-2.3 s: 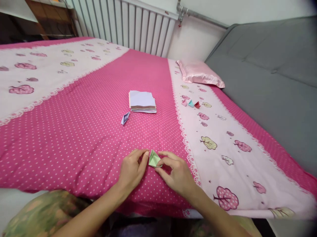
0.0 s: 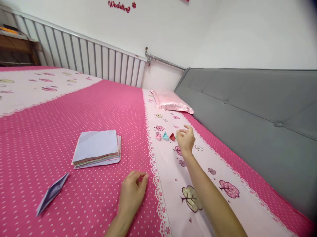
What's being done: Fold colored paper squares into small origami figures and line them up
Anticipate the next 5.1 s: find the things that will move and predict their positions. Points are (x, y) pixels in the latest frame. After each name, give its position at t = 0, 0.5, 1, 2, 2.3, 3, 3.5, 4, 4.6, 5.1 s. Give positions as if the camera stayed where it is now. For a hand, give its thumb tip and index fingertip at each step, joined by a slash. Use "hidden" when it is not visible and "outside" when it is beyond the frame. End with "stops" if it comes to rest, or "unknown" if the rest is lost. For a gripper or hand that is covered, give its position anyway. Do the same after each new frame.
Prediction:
lavender paper square: (97, 145) (97, 145) (97, 145) (97, 145) (96, 147) (130, 162) outside outside hidden outside
left hand: (147, 174)/(148, 177) (113, 170)/(111, 167) stops
right hand: (179, 132)/(183, 125) (117, 148)/(116, 142) (111, 160)/(111, 149) (111, 156)/(111, 151) (112, 155)/(111, 151) (155, 169)/(150, 166) unknown

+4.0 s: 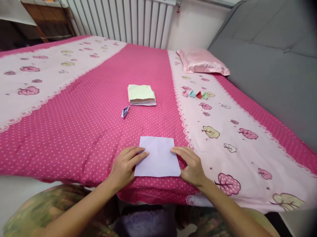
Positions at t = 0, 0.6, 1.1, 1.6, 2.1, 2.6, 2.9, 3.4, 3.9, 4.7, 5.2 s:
lavender paper square: (158, 157) (159, 151) (160, 157) (160, 157) (160, 156) (160, 156) (161, 156) (161, 145) stops
left hand: (139, 162)/(149, 154) (148, 142)/(151, 139) (137, 175)/(158, 159) (142, 166)/(154, 155) (143, 160)/(154, 155) (144, 160)/(154, 155) (143, 159)/(154, 156) (146, 147)/(142, 134) (160, 159)/(164, 146) (161, 166)/(150, 139) (154, 159)/(140, 137)
right hand: (174, 163)/(170, 152) (177, 148)/(174, 141) (186, 155)/(174, 152) (182, 168)/(172, 156) (178, 173)/(173, 145) (182, 169)/(183, 138) (179, 162)/(170, 156) (174, 149)/(178, 142) (163, 156)/(158, 141) (163, 161)/(170, 140) (174, 155)/(178, 135)

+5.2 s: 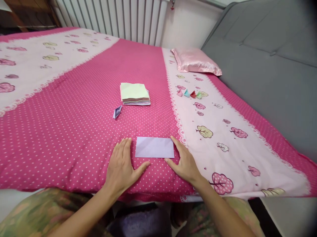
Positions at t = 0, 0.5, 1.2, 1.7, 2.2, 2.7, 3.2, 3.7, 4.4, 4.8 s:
lavender paper square: (155, 147) (154, 148) (143, 160) (145, 159) (145, 157) (145, 157) (144, 156) (144, 157) (148, 183) (147, 181)
left hand: (148, 163)/(133, 140) (143, 164)/(137, 155) (141, 157)/(146, 150) (144, 159)/(153, 156) (146, 162)/(156, 161) (150, 164)/(156, 161) (142, 156)/(148, 157) (144, 160)/(147, 150) (153, 179)/(158, 174) (153, 177)/(156, 180)
right hand: (168, 158)/(172, 137) (173, 154)/(167, 147) (159, 173)/(152, 172) (159, 173)/(155, 168) (161, 164)/(167, 166) (158, 170)/(164, 165) (153, 175)/(161, 171) (149, 183)/(155, 181) (164, 175)/(155, 180) (162, 179)/(156, 182)

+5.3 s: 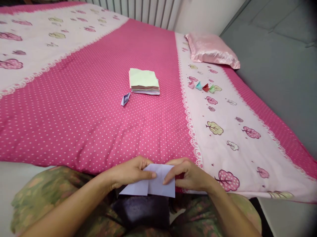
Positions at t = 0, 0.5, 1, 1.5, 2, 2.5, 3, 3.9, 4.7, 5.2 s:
lavender paper square: (152, 181) (151, 182) (150, 179) (152, 176) (156, 151) (155, 149) (154, 147) (151, 147) (156, 146) (158, 153)
left hand: (159, 177)/(158, 183) (160, 178)/(159, 184) (162, 175)/(161, 183) (161, 171)/(162, 177) (148, 151)/(153, 148) (159, 160)/(155, 157) (153, 150)/(150, 156) (150, 156)/(154, 153) (145, 149)/(153, 144) (156, 154)/(159, 152)
right hand: (168, 183)/(162, 185) (166, 184)/(159, 185) (162, 189)/(159, 180) (165, 178)/(159, 181) (167, 155)/(159, 153) (171, 152)/(168, 150) (167, 146)/(170, 148) (163, 154)/(156, 147) (168, 149)/(162, 145) (168, 150)/(168, 141)

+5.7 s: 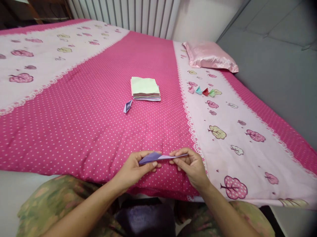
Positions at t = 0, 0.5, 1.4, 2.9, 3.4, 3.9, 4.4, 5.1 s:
lavender paper square: (161, 157) (163, 159) (163, 164) (165, 158) (165, 157) (165, 153) (159, 160) (159, 168)
left hand: (160, 163)/(162, 157) (157, 160)/(161, 158) (164, 169)/(162, 166) (164, 164)/(163, 161) (161, 161)/(162, 160) (160, 163)/(154, 143) (149, 150)/(155, 155) (157, 160)/(160, 169)
right hand: (174, 159)/(176, 156) (174, 161)/(175, 159) (170, 159)/(173, 148) (163, 169)/(168, 152) (170, 162)/(170, 162) (171, 157)/(173, 153) (178, 174)/(168, 158) (170, 171)/(173, 168)

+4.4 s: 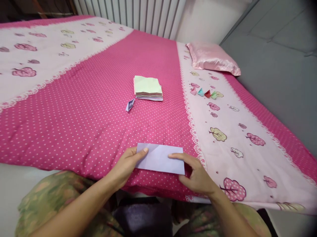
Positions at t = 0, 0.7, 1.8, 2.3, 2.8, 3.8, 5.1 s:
lavender paper square: (160, 159) (160, 167) (161, 153) (164, 158) (160, 157) (162, 151) (166, 147)
left hand: (151, 149)/(156, 154) (158, 159)/(161, 168) (163, 159)/(163, 159) (155, 150)/(159, 146) (153, 158)/(155, 155) (148, 152)/(144, 158) (156, 150)/(163, 145)
right hand: (179, 174)/(169, 158) (171, 170)/(174, 167) (170, 160)/(171, 160) (179, 161)/(173, 156) (170, 162)/(163, 159) (168, 155)/(168, 158) (175, 150)/(173, 146)

